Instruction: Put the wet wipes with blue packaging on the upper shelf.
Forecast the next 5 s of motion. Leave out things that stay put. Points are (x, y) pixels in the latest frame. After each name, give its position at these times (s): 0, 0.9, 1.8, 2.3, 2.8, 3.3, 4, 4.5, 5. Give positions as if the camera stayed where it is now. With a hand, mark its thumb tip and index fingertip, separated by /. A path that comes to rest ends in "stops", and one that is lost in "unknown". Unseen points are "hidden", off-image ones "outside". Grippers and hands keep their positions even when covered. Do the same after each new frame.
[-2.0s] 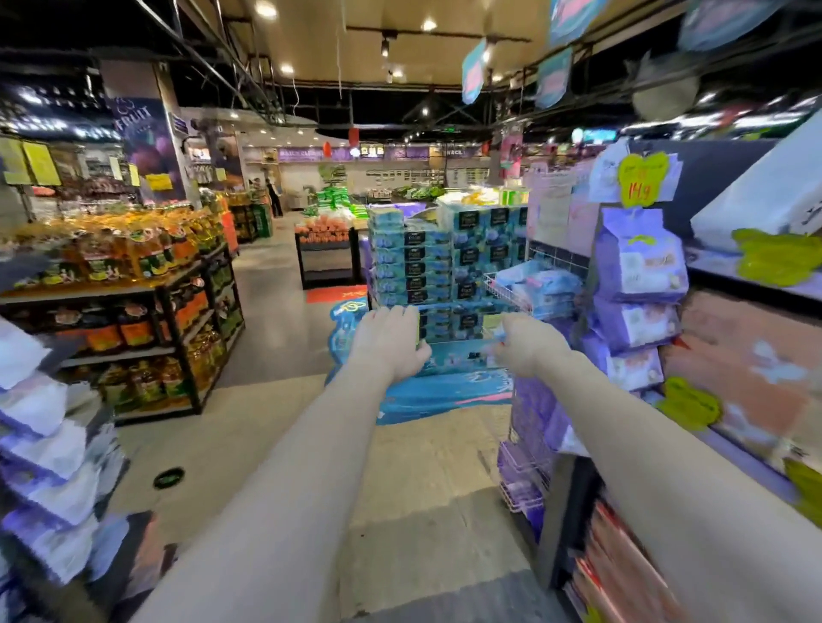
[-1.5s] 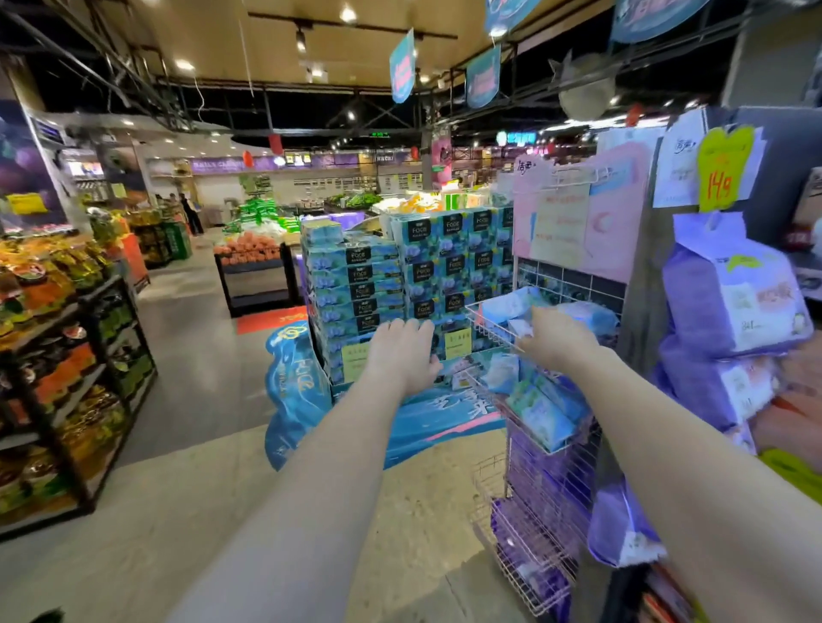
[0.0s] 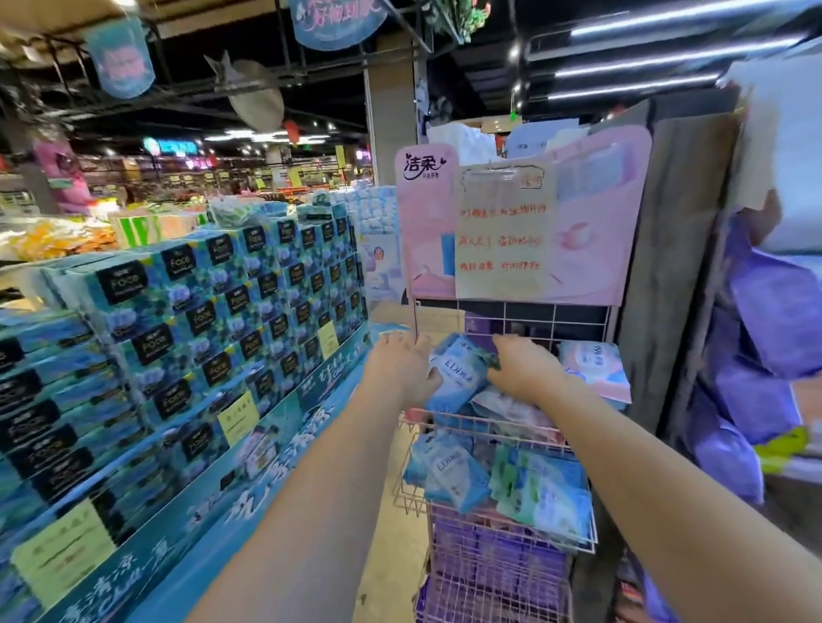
blue EDI wet wipes pack: (456, 372) (456, 372) (456, 372) (456, 372) (455, 376) (429, 366) (403, 364) (425, 353) (442, 318)
green wet wipes pack: hidden (514, 377) (514, 377) (514, 377) (514, 377) (492, 369) (463, 369) (494, 343) (514, 310)
large pink and blue wipes pack: (595, 370) (595, 370) (556, 352) (528, 339) (530, 348) (525, 359) stops
left hand: (435, 366)/(419, 349) (432, 374)/(427, 361) (457, 366)/(449, 346) (472, 366)/(467, 344) (466, 376)/(443, 346) (447, 365)/(441, 348) (415, 353)/(410, 343) (449, 348)/(442, 331) (465, 312)/(460, 301)
right hand: (492, 369)/(497, 355) (496, 385)/(507, 376) (557, 369)/(581, 350) (547, 359)/(573, 329) (554, 378)/(586, 351) (515, 389)/(520, 376) (464, 375)/(465, 373) (499, 350)/(512, 333) (519, 311)/(534, 301)

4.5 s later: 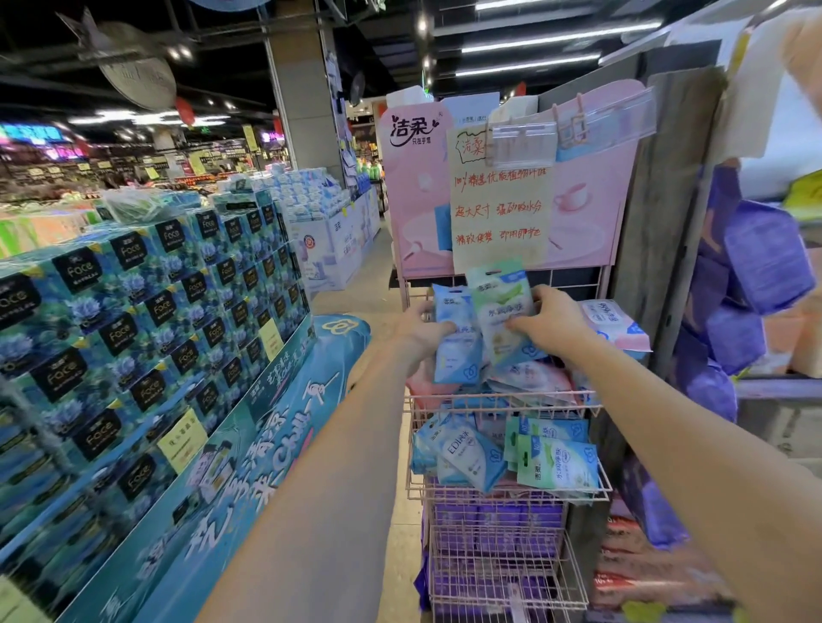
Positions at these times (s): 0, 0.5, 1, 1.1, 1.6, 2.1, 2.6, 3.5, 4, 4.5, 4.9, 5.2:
blue EDI wet wipes pack: (456, 335) (485, 293) (528, 362) (528, 362) (528, 362) (528, 362) (528, 362) (528, 362) (528, 362) (528, 362) hidden hidden
blue EDI wet wipes pack: hidden hidden hidden hidden hidden hidden (425, 372) (447, 352) (441, 340) (493, 326) (539, 359) (539, 359)
green wet wipes pack: (505, 316) (524, 279) (517, 299) (507, 302) (481, 311) (485, 307) (491, 302) (502, 305) (488, 300) (527, 280) (533, 295) (511, 305)
small pink wet wipes pack: (426, 383) (426, 383) (426, 383) (426, 383) (439, 360) (428, 345) (432, 309) (494, 359) stops
left hand: (457, 328)/(442, 311) (470, 288)/(460, 277) (475, 327)/(467, 304) (451, 327)/(451, 307) (443, 348)/(433, 336) (447, 349)/(432, 335) (447, 315)/(434, 301) (442, 336)/(438, 313) (441, 341)/(430, 322) (493, 308)/(473, 302) (494, 332)/(503, 314) (438, 350)/(442, 348)
right hand: (512, 322)/(520, 304) (531, 280)/(542, 268) (524, 302)/(535, 288) (515, 304)/(525, 291) (487, 314)/(498, 302) (491, 310)/(500, 300) (497, 307)/(506, 295) (509, 305)/(517, 295) (492, 303)/(501, 293) (533, 283)/(540, 274) (539, 294)/(547, 287) (516, 307)/(527, 299)

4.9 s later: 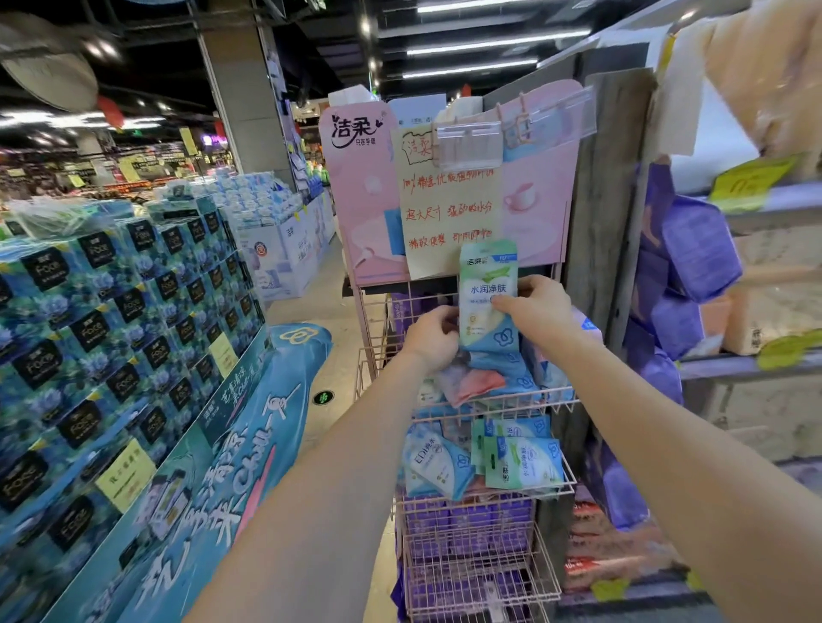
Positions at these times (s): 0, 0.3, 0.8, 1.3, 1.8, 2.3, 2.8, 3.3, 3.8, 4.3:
green wet wipes pack: (489, 297) (467, 309) (448, 307) (443, 328) (446, 325) (374, 327) (356, 330) (349, 322) stops
green wet wipes pack: hidden hidden hidden (418, 381) (400, 346) (357, 333) hidden hidden hidden hidden
left hand: (453, 336)/(461, 316) (398, 358)/(401, 356) (425, 368)/(418, 376) (419, 362)/(420, 368) (368, 308)/(377, 311) (350, 293)/(358, 296) (371, 332)/(358, 318) (367, 327)/(349, 309) stops
right hand: (495, 296)/(502, 288) (473, 309)/(483, 300) (461, 308)/(468, 299) (455, 326)/(461, 316) (455, 326)/(461, 314) (392, 330)/(398, 312) (385, 342)/(396, 320) (398, 384)/(408, 375) (425, 399)/(425, 366) (412, 405)/(415, 356)

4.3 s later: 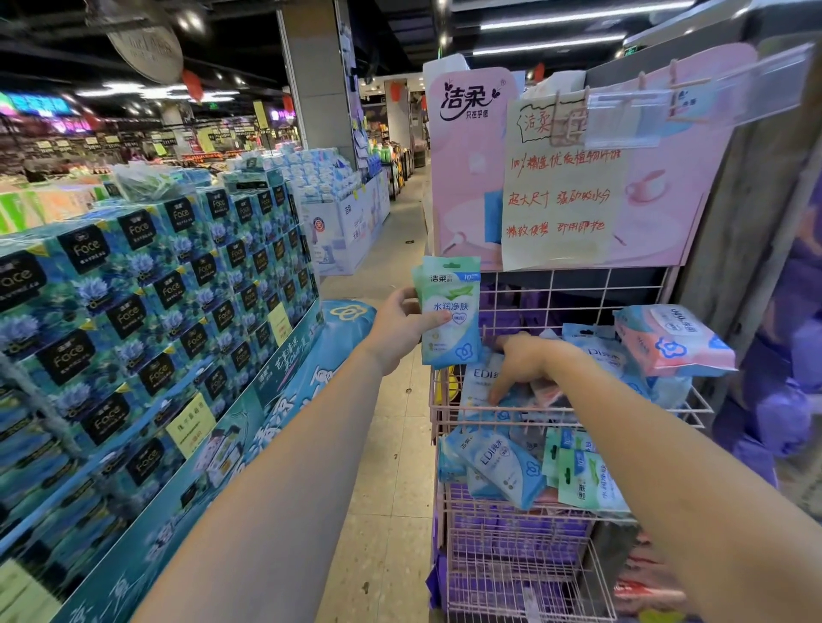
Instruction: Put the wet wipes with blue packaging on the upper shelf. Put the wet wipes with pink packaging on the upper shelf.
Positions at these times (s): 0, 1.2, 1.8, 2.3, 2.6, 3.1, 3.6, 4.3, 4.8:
blue EDI wet wipes pack: (601, 357) (601, 357) (601, 357) (601, 357) (601, 357) (601, 357) (601, 357) (582, 361) (573, 315)
blue EDI wet wipes pack: (484, 385) (527, 329) (543, 316) (574, 319) (572, 329) (578, 315) (535, 318) (517, 318) (497, 319)
green wet wipes pack: (451, 311) (475, 338) (475, 321) (474, 394) stops
small pink wet wipes pack: (547, 392) (547, 392) (547, 392) (545, 367) (544, 353) (543, 328) (516, 304) (494, 306) (473, 300)
left hand: (448, 315)/(428, 295) (468, 338)/(437, 334) (478, 348)/(455, 334) unknown
right hand: (492, 406)/(493, 353) (534, 333)/(539, 290) (547, 319)/(555, 258) (570, 322)/(570, 290) (568, 326)/(567, 303) (575, 313)/(574, 286) (564, 339)/(551, 311) (573, 385)/(583, 354) (560, 346)/(580, 321)

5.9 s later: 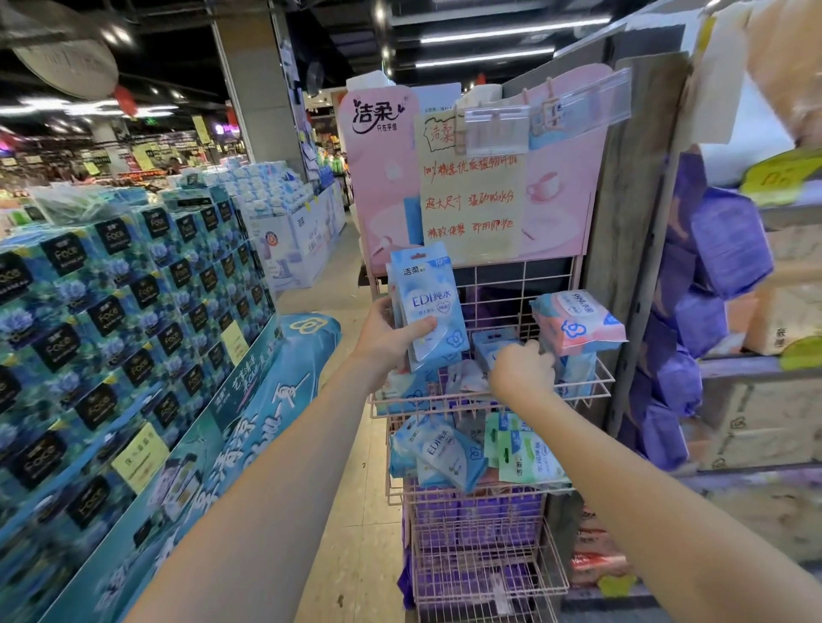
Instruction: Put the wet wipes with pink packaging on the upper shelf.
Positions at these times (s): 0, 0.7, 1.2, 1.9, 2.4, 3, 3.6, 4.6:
blue EDI wet wipes pack: (495, 347) (479, 336) (467, 299) (410, 289) (390, 282) (421, 296) (490, 307) (497, 312)
blue EDI wet wipes pack: (430, 306) (408, 302) (422, 291) hidden hidden hidden hidden hidden
small pink wet wipes pack: (466, 380) (466, 380) (466, 380) (462, 375) (472, 321) (467, 383) stops
left hand: (434, 323)/(404, 302) (418, 319)/(387, 299) (437, 303)/(416, 293) (406, 295)/(385, 290) (387, 289)/(367, 287) (422, 303)/(393, 291) (473, 303)/(450, 294) (445, 284)/(453, 294)
right hand: (502, 371)/(515, 360) (465, 370)/(489, 349) (447, 323)/(462, 295) (473, 376)/(479, 352) (467, 319)/(484, 311) (477, 309)/(484, 303) (482, 303)/(477, 292) (482, 311)/(480, 295)

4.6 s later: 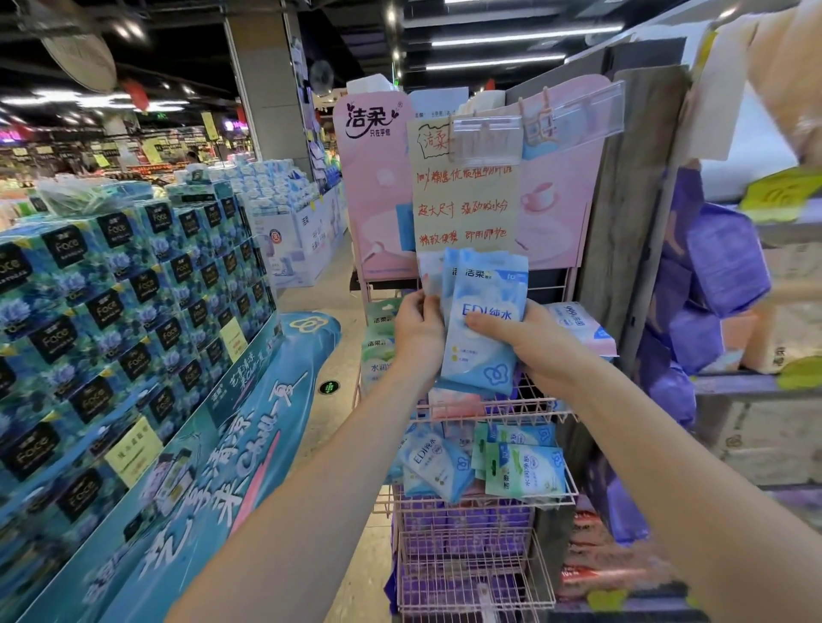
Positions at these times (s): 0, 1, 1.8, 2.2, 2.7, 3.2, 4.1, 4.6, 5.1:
blue EDI wet wipes pack: (484, 324) (535, 291) (530, 293) (523, 277) (506, 300) (500, 331) (511, 358) (504, 346) (509, 349)
small pink wet wipes pack: (433, 276) (469, 358) (468, 357) (444, 331) (447, 338) (446, 339) (450, 339) (449, 340) (449, 322)
left hand: (434, 292)/(443, 302) (464, 364)/(437, 354) (471, 368)/(450, 361) (443, 354)/(420, 319) (445, 350)/(424, 308) (446, 356)/(428, 310) (443, 345)/(431, 319) (452, 329)/(416, 295) (509, 381)/(478, 372)
right hand: (469, 322)/(468, 305) (521, 296)/(526, 276) (518, 298)/(520, 278) (511, 283)/(507, 260) (498, 315)/(494, 278) (490, 345)/(499, 306) (519, 346)/(507, 317) (505, 316)/(506, 302) (504, 322)/(504, 311)

